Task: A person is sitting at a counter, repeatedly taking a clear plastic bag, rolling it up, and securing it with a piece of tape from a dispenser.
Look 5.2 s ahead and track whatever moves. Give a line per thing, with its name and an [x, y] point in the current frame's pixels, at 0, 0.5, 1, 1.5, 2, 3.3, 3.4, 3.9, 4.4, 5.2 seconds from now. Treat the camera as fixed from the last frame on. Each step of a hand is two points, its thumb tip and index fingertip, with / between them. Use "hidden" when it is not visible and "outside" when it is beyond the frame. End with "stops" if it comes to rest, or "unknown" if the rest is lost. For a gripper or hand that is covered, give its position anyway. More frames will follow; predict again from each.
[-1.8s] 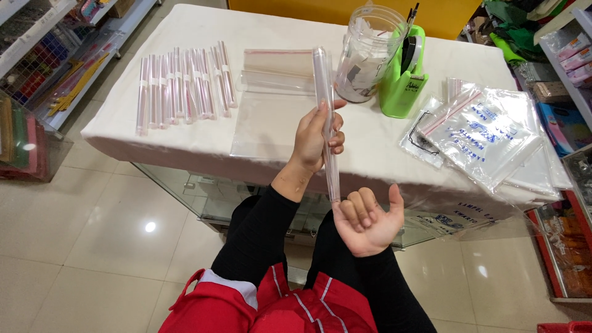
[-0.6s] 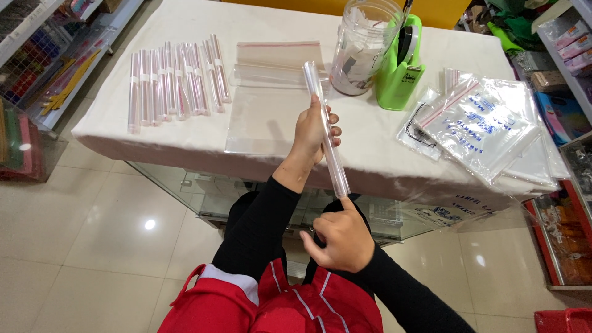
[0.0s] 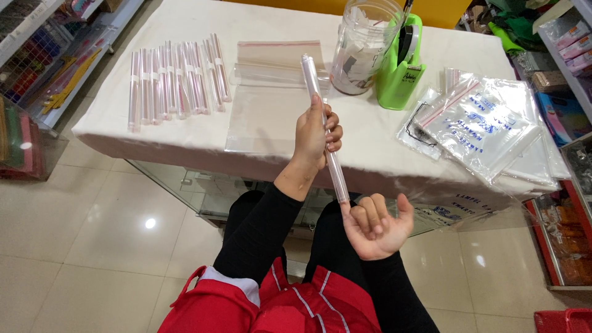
rolled clear plastic bag: [325, 130] [318, 124] [315, 126] [312, 123] [322, 111] [321, 119] [323, 119] [318, 125] [312, 130] [307, 117]
left hand: [312, 95]/[328, 112] [304, 94]/[321, 108] [292, 92]/[313, 108] [293, 93]/[309, 114] [306, 86]/[329, 102] [325, 124]/[336, 122] [328, 126]/[337, 123] [315, 120]/[330, 123] [300, 120]/[322, 128] [301, 120]/[318, 145]
right hand: [403, 197]/[386, 224] [314, 221]/[329, 224] [327, 232]/[346, 243] [396, 244]/[356, 255] [331, 182]/[341, 165] [312, 230]/[323, 230] [312, 228]/[322, 228] [313, 225]/[319, 230] [307, 236]/[313, 237] [395, 222]/[384, 244]

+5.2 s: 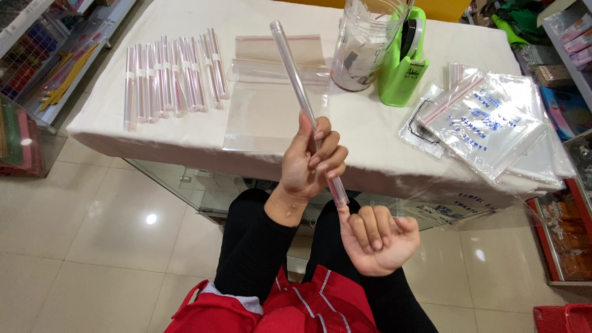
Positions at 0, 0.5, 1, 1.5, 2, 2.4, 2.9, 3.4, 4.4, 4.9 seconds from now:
rolled clear plastic bag: [308, 113] [321, 128] [289, 101] [296, 108] [279, 109] [286, 108] [302, 101] [296, 106] [287, 115] [266, 99]
left hand: [302, 115]/[320, 141] [310, 112]/[324, 133] [277, 88]/[297, 108] [283, 92]/[301, 113] [267, 102]/[291, 123] [278, 108]/[294, 142] [294, 99]/[312, 125] [290, 98]/[308, 118] [278, 105]/[296, 122] [256, 97]/[284, 115]
right hand: [398, 220]/[386, 242] [303, 252]/[322, 256] [316, 276]/[319, 266] [294, 249]/[320, 250] [388, 226]/[352, 245] [405, 191]/[397, 225] [375, 263]/[351, 264] [312, 229]/[321, 224] [320, 224]/[326, 223] [321, 227]/[323, 237]

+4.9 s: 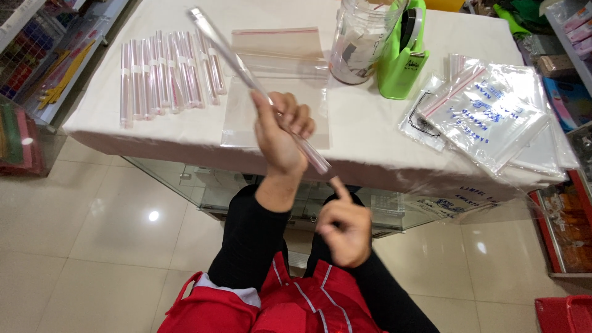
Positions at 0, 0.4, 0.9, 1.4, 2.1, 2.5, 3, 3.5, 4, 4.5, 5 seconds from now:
rolled clear plastic bag: [262, 94] [280, 111] [271, 106] [281, 106] [346, 177] [344, 156] [307, 126] [268, 125] [256, 114] [267, 117] [262, 119]
left hand: [252, 93]/[281, 111] [262, 98]/[287, 115] [262, 104]/[290, 123] [275, 109]/[300, 136] [346, 181]/[326, 185] [362, 167]/[357, 115] [287, 108]/[315, 132] [243, 105]/[268, 128] [236, 107]/[268, 136] [254, 117]/[286, 145] [246, 112]/[279, 139]
right hand: [320, 225]/[322, 234] [326, 247]/[336, 254] [320, 235]/[330, 241] [409, 194]/[395, 214] [388, 174]/[391, 147] [383, 175]/[374, 162] [341, 174]/[358, 158] [437, 224]/[405, 232] [416, 189]/[392, 208] [431, 194]/[401, 212] [372, 269]/[354, 251]

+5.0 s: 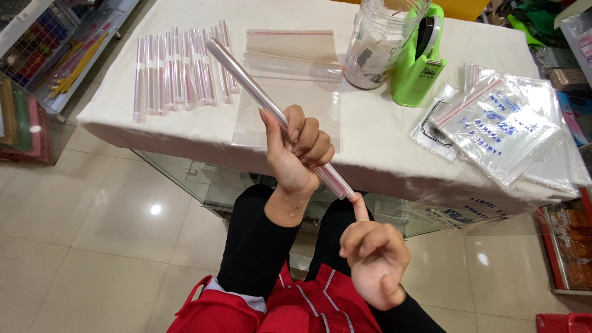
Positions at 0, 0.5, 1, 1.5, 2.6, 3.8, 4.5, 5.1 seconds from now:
rolled clear plastic bag: [280, 119] [284, 124] [284, 128] [303, 120] [297, 133] [366, 139] [342, 169] [338, 180]
left hand: [264, 112]/[294, 140] [263, 110]/[292, 130] [265, 114]/[293, 137] [298, 127]/[320, 158] [270, 154]/[319, 152] [335, 169]/[321, 158] [331, 169]/[327, 177] [346, 187]/[347, 176]
right hand: [385, 276]/[365, 257] [311, 275]/[328, 250] [335, 265]/[350, 245] [418, 204]/[398, 223] [345, 195]/[353, 187] [373, 144]/[372, 143] [362, 178]/[351, 167] [356, 185]/[350, 182]

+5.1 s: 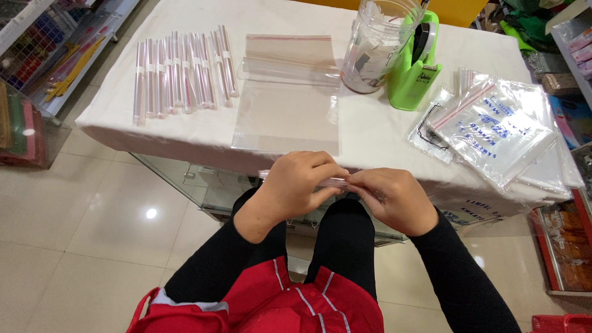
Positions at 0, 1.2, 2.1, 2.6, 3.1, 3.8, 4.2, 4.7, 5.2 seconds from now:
rolled clear plastic bag: [333, 182] [329, 183] [328, 169] [328, 168] [333, 168] [328, 137] [323, 132] [322, 131] [323, 125]
small white paper strip: hidden hidden hidden hidden hidden hidden hidden [393, 2] [363, 117]
left hand: [341, 190]/[342, 179] [340, 181]/[342, 176] [245, 159]/[298, 108] [319, 178]/[316, 161] [334, 176]/[337, 170] [329, 140]/[331, 136] [324, 135]/[325, 133] [321, 134]/[317, 135] [323, 126]/[319, 127]
right hand: [351, 187]/[345, 185] [357, 180]/[349, 177] [356, 175]/[352, 172] [356, 176]/[350, 171] [362, 171]/[354, 168] [385, 30]/[392, 21] [375, 59]/[380, 56] [395, 17]/[399, 12] [360, 120]/[366, 115]

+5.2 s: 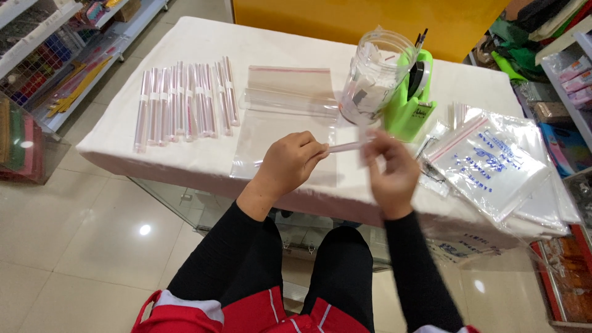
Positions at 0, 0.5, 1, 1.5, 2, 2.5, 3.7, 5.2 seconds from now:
rolled clear plastic bag: [326, 150] [337, 150] [340, 152] [339, 158] [338, 165] [343, 168] [339, 161] [347, 145]
small white paper strip: [364, 144] [340, 155] [343, 158] [342, 158] [340, 163] [343, 162] [337, 161] [343, 150]
left hand: [325, 151]/[322, 152] [332, 153]/[333, 143] [336, 157]/[336, 151] [335, 161]/[335, 157] [335, 168]/[334, 164] [334, 170]/[337, 167] [333, 165]/[331, 163] [343, 154]/[339, 142]
right hand: [362, 147]/[367, 143] [342, 165]/[346, 145] [340, 167]/[345, 165] [340, 167]/[347, 165] [333, 161]/[341, 158] [342, 161]/[349, 167] [343, 161]/[339, 164] [346, 149]/[357, 148]

